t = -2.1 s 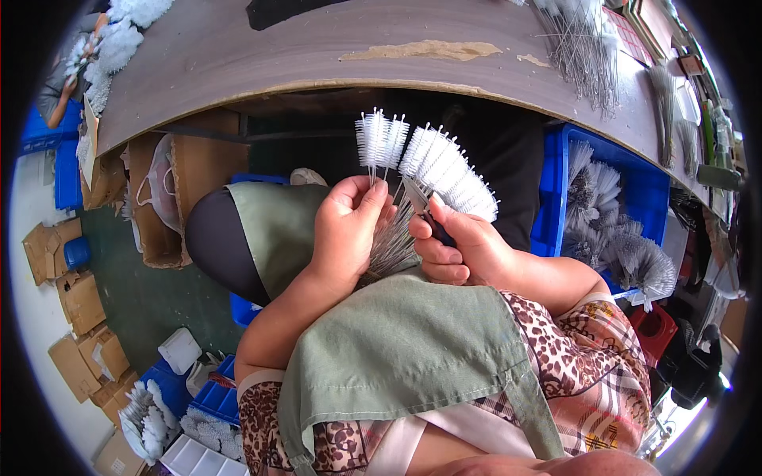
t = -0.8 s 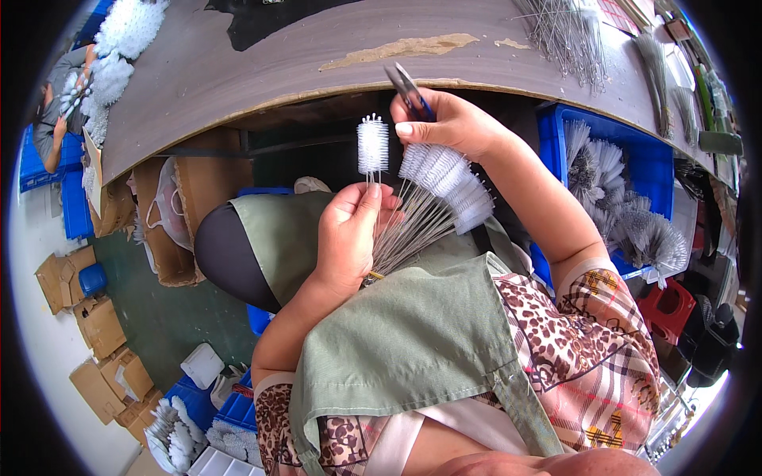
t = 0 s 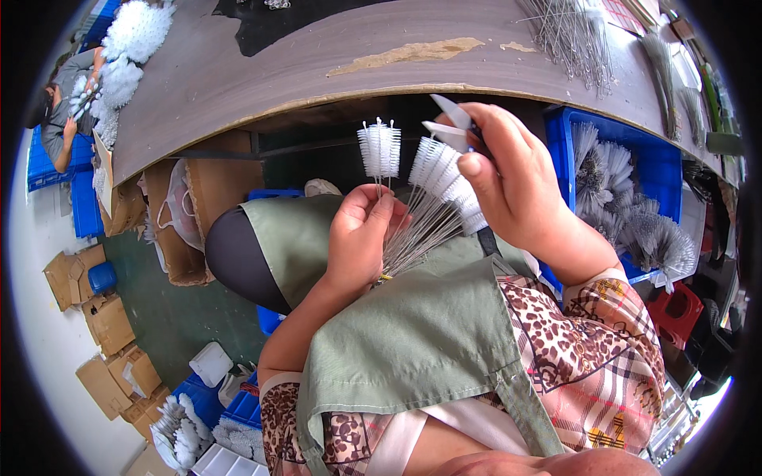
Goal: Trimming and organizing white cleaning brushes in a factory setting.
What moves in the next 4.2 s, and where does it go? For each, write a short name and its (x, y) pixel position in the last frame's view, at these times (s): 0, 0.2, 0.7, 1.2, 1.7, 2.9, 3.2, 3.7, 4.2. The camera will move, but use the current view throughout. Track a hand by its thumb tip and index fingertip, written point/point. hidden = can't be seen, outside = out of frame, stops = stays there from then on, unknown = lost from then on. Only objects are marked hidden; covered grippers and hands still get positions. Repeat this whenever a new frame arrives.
blue-handled thread snips: (458, 125) (449, 200) (424, 215) (422, 204) hidden (416, 98) (427, 97) (433, 101) (440, 117)
bundle of white wire brushes: (423, 196) (416, 191) (428, 186) (428, 182) (431, 183) (430, 195) (433, 197) (436, 198) (438, 209)
left hand: (386, 195)/(388, 193) (386, 193)/(391, 193) (381, 190)/(390, 194) (380, 191)/(392, 196) (384, 193)/(393, 197) (392, 193)/(398, 192) (390, 192)/(400, 188) (392, 195)/(400, 191) (399, 230)/(402, 228)
right hand: (455, 159)/(460, 114) (448, 218)/(454, 170) (427, 199)/(420, 236) (427, 186)/(420, 220) unknown

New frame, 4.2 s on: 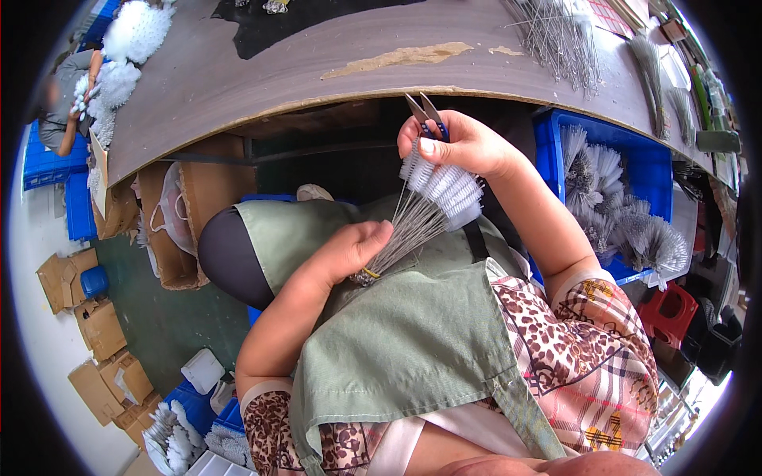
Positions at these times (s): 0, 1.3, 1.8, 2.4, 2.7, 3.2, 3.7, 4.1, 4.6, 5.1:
blue-handled thread snips: (427, 119) (357, 151) (339, 143) (350, 136) (358, 136) (358, 149) (361, 152) (365, 146) (356, 151) hidden
bundle of white wire brushes: (426, 209) (326, 216) (322, 204) (328, 189) (330, 191) (328, 206) (326, 208) (340, 201) (327, 198) (305, 187)
left hand: (389, 231)/(392, 231) (322, 177)/(338, 168) (307, 177)/(323, 164) (309, 183)/(311, 165) (327, 190)/(331, 165) (311, 175)/(313, 160) (302, 170)/(316, 157) (307, 163)/(351, 153) (322, 172)/(333, 161) (357, 200)/(343, 162)
right hand: (417, 150)/(405, 150) (349, 217)/(328, 182) (342, 207)/(319, 187) (354, 195)/(334, 179) (355, 195)/(338, 185) (350, 199)/(336, 180) (352, 201)/(338, 180) (350, 187)/(342, 182) (352, 192)/(340, 177) (343, 205)/(333, 173)

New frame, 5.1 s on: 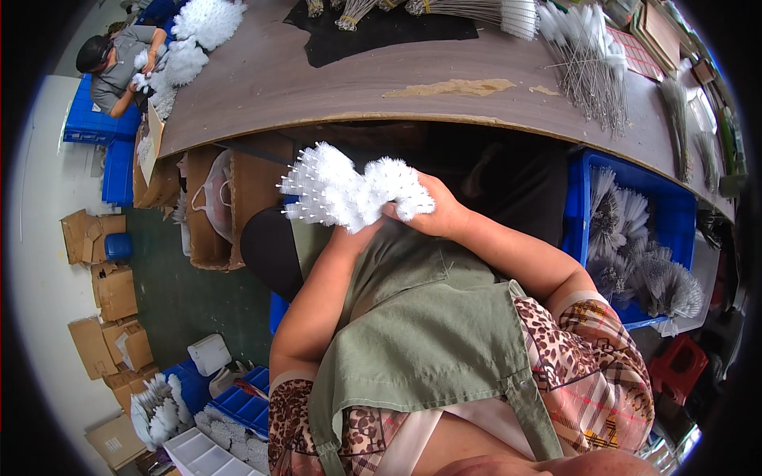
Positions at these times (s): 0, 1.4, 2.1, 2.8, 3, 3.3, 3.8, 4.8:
blue-handled thread snips: hidden (364, 107) (319, 220) (425, 123) (457, 47) (467, 20) outside hidden
bundle of white wire brushes: (354, 190) (198, 231) (339, 305) hidden hidden hidden hidden hidden
left hand: (398, 211)/(390, 174) (234, 236)/(223, 237) (355, 330)/(342, 329) (287, 219)/(284, 218) (250, 146)/(243, 141) outside/(286, 6) outside outside
right hand: (386, 211)/(381, 182) (357, 146)/(351, 145) (276, 238)/(322, 123) (417, 135)/(406, 114) (434, 58)/(434, 75) (446, 22)/(439, 30) outside outside

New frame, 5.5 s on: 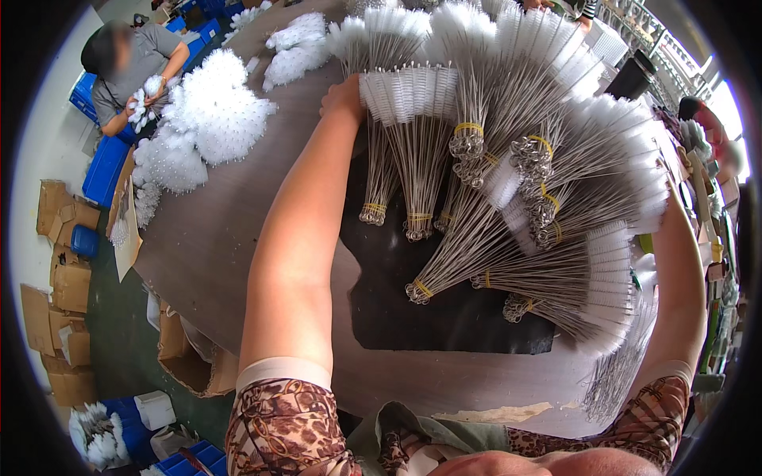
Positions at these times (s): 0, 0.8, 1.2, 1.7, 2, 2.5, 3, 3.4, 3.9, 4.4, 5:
blue-handled thread snips: hidden hidden (699, 153) (366, 334) (418, 371) (513, 425) (523, 400) (531, 415) (505, 441) (493, 472) (509, 458)
bundle of white wire brushes: (379, 155) (349, 281) (337, 277) (326, 256) (341, 270) (536, 357) (566, 335) (535, 341) (481, 381) (415, 448) (389, 428)
pair of white wire brush bundles: (374, 48) (259, 177) (237, 222) (220, 240) (220, 240) (231, 208) (311, 337) (321, 319) (326, 329) stops
left hand: (362, 86)/(357, 82) (273, 262)/(241, 238) (273, 285)/(239, 264) (269, 316)/(253, 300) (243, 264)/(226, 256) (287, 236)/(221, 213) (362, 358)/(280, 320) (358, 366)/(285, 336) (490, 472)/(499, 411) (441, 460)/(449, 440) (416, 445)/(417, 426)
right hand: (578, 48)/(570, 46) (547, 93)/(533, 85) (677, 154)/(662, 148) (377, 345)/(402, 309) (389, 366)/(417, 342) (468, 430)/(475, 413) (489, 399)/(499, 385) (497, 431)/(487, 403) (465, 464)/(476, 428) outside/(458, 454) (467, 475)/(479, 455)

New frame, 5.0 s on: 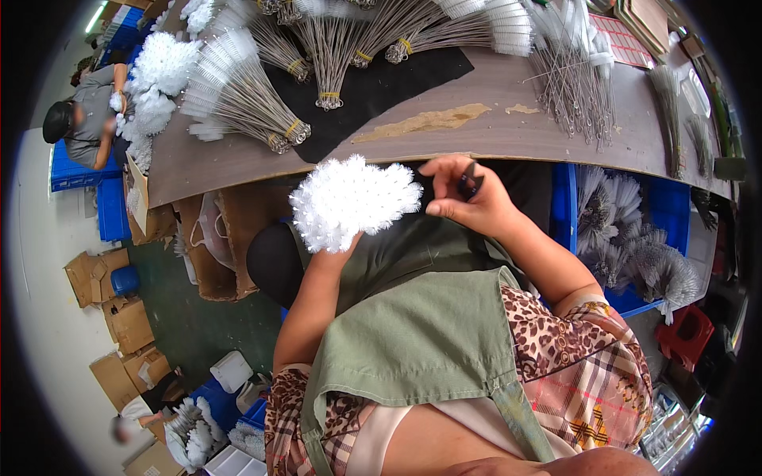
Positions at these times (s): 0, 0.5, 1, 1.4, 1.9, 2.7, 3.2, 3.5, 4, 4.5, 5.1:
blue-handled thread snips: (469, 181) (456, 227) (469, 224) (475, 144) (446, 180) (446, 160) (437, 174) (425, 174) (443, 176) (429, 165) (421, 169)
bundle of white wire brushes: (354, 202) (360, 198) (340, 206) (324, 214) (335, 226) (336, 210) (335, 183) (337, 187) (349, 182) (358, 186) (363, 197)
left hand: (375, 204)/(363, 176) (377, 230)/(371, 198) (369, 241)/(364, 229) (349, 239)/(331, 211) (352, 237)/(344, 204) (355, 220)/(348, 191) (369, 212)/(350, 189) (377, 220)/(367, 202) (390, 219)/(374, 196) (393, 208)/(375, 178) (384, 193)/(380, 165)
right hand: (428, 215)/(423, 176) (431, 213)/(423, 203) (443, 195)/(439, 185) (437, 158)/(445, 155) (422, 195)/(415, 183) (422, 209)/(416, 163) (405, 199)/(404, 191) (389, 205)/(392, 191) (396, 192)/(408, 192) (389, 202)/(398, 168) (391, 217)/(392, 177)

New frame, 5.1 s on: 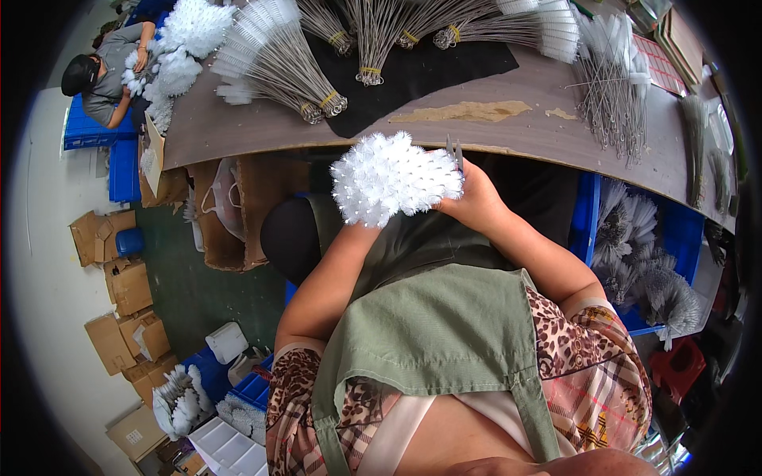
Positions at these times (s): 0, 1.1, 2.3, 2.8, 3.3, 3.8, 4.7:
blue-handled thread snips: (455, 157) (438, 227) (448, 211) (456, 208) (456, 207) (455, 200) (431, 190)
bundle of white wire brushes: (391, 178) (367, 182) (376, 197) (385, 208) (384, 207) (378, 185) (391, 173)
left hand: (414, 177)/(413, 148) (408, 176)/(423, 161) (404, 185)/(410, 170) (397, 188)/(377, 162) (395, 188)/(378, 165) (420, 181)/(432, 166) (376, 169)/(388, 146)
right hand: (419, 201)/(425, 162) (450, 219)/(442, 258) (456, 221)/(473, 236) (467, 225)/(493, 222) (467, 221)/(491, 218) (465, 214)/(480, 222) (440, 195)/(450, 228)

